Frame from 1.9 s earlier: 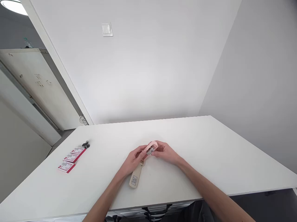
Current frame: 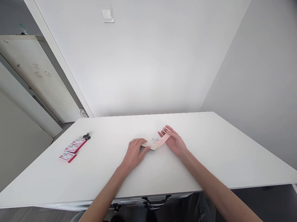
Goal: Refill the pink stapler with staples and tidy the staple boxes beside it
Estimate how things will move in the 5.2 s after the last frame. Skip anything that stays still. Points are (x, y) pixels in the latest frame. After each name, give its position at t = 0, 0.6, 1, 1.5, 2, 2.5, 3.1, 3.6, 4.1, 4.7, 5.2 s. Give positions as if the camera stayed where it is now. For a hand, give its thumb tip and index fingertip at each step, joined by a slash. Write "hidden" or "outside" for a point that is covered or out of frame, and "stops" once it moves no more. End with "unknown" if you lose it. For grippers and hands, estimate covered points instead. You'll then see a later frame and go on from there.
red and white staple box: (68, 157) (68, 157) (68, 157) (68, 157) hidden hidden hidden hidden hidden (89, 160) (143, 157)
red and white staple box: (72, 149) (72, 149) (72, 149) (72, 149) (71, 152) (91, 156) (121, 163) (134, 165) (115, 158) (99, 154) (99, 154)
red and white staple box: (79, 142) (79, 142) (79, 142) (79, 142) (79, 142) (82, 148) (129, 158) (142, 160) (122, 153) (107, 148) (107, 148)
left hand: (149, 147)/(148, 143) (140, 150)/(134, 135) (142, 155)/(143, 142) (129, 154)/(127, 139) (81, 150)/(65, 146) (85, 150)/(81, 144) (129, 166)/(127, 149) (141, 168)/(139, 150) (122, 159)/(119, 146) (96, 164)/(86, 151) (149, 167)/(142, 147)
right hand: (167, 131)/(167, 128) (168, 134)/(169, 128) (166, 141)/(165, 135) (169, 137)/(168, 132) (170, 137)/(169, 135) (168, 137)/(167, 134) (160, 151)/(161, 152) (155, 155)/(155, 155) (153, 162)/(153, 160) (154, 161)/(153, 160) (153, 160)/(146, 154)

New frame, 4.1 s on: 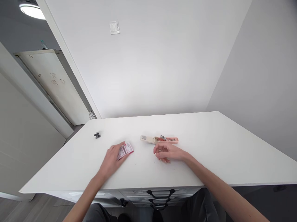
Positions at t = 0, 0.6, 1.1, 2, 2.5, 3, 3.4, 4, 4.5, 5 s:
red and white staple box: hidden (100, 154) (146, 152) (150, 149) (150, 147) (150, 149) (145, 145) (146, 145) (147, 147) (141, 142)
red and white staple box: (122, 152) (108, 148) stops
red and white staple box: (128, 148) (115, 143) stops
left hand: (128, 154)/(125, 143) (105, 158)/(97, 146) (152, 161)/(146, 143) (148, 148)/(145, 144) (143, 143)/(142, 141) (148, 149)/(150, 141) (144, 145)/(144, 141) (146, 147)/(145, 142) (148, 148)/(147, 143) (141, 142)/(141, 140)
right hand: (156, 156)/(156, 155) (157, 155)/(156, 155) (156, 154)/(149, 150) (155, 151)/(149, 148) (155, 156)/(150, 150) (155, 157)/(151, 153) (155, 150)/(151, 146) (154, 149)/(153, 146) (155, 149)/(153, 149) (157, 143)/(155, 144)

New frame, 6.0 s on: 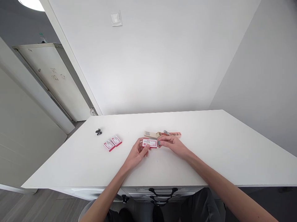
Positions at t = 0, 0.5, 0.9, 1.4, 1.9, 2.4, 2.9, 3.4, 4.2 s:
red and white staple box: (150, 144) (109, 142) (98, 151) stops
strip of metal staples: (159, 143) (158, 144) (160, 142) hidden hidden hidden hidden hidden (167, 147)
left hand: (150, 144)/(149, 141) (113, 142)/(107, 139) (103, 149)/(92, 151) (148, 145)/(149, 135) (150, 141)/(151, 135) (149, 142)/(151, 136) (149, 142)/(152, 135) (149, 142)/(151, 136) (148, 140)/(149, 137)
right hand: (160, 143)/(157, 144) (159, 143)/(157, 141) (162, 140)/(158, 140) (174, 127)/(173, 124) (171, 129)/(167, 130) (171, 130)/(169, 128) (171, 130)/(170, 131) (177, 126)/(173, 124) (165, 138)/(164, 139)

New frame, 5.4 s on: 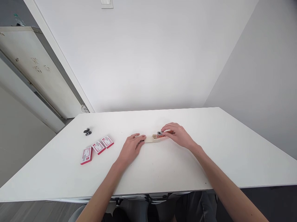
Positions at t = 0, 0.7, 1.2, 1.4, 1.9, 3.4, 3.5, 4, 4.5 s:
left hand: (143, 142)/(147, 139) (142, 141)/(146, 138) (146, 145)/(147, 134) (148, 148)/(147, 135) (149, 149)/(146, 135) (89, 139)/(91, 131) (89, 139)/(91, 131) (90, 135)/(92, 132) (92, 135)/(94, 130)
right hand: (164, 132)/(161, 133) (173, 121)/(170, 126) (162, 131)/(159, 126) (157, 137)/(154, 132) (153, 142)/(150, 136) (154, 144)/(151, 139) stops

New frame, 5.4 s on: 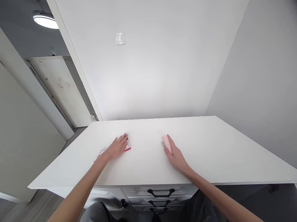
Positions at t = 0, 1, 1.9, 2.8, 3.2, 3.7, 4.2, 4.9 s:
pink stapler: (167, 144) (165, 151) stops
red and white staple box: (101, 154) (101, 154) hidden (149, 155) (152, 152) (156, 152) (157, 152) (160, 151)
red and white staple box: (111, 149) (111, 149) (111, 150) (156, 154) (159, 153) (160, 151) (160, 157) (160, 158)
red and white staple box: (127, 147) (160, 156) (165, 155) stops
black binder clips: (126, 137) (149, 141) stops
left hand: (127, 142)/(129, 135) (158, 162)/(159, 154) (116, 157)/(116, 145) (159, 162)/(158, 146) (164, 162)/(161, 140) (164, 151)/(160, 138) (157, 158)/(155, 145) (161, 158)/(157, 144)
right hand: (166, 147)/(168, 135) (172, 161)/(166, 149) stops

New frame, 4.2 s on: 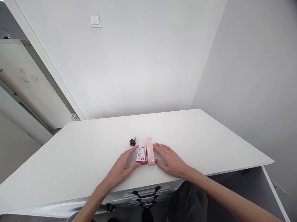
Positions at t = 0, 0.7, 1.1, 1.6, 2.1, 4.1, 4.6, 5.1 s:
pink stapler: (150, 151) (150, 151) (150, 151) (150, 151) (150, 151) (156, 146) (190, 132) (202, 128)
red and white staple box: (141, 154) (143, 153) (144, 153) (144, 153) (144, 153) (152, 152) (188, 138) (198, 132)
red and white staple box: (144, 159) (144, 160) (144, 160) (144, 161) (144, 161) (153, 160) (190, 144) (198, 136)
red and white staple box: (144, 163) (144, 163) (144, 163) (144, 163) (144, 163) (153, 163) (191, 145) (198, 139)
black binder clips: (133, 142) (133, 142) (133, 142) (133, 142) (143, 143) (150, 143) (172, 134) (192, 127)
left hand: (139, 162)/(138, 146) (143, 161)/(140, 146) (143, 161)/(138, 145) (131, 148)/(133, 140) (130, 154)/(141, 142) (145, 141)/(152, 139) (182, 127)/(181, 126) (185, 123)/(184, 122)

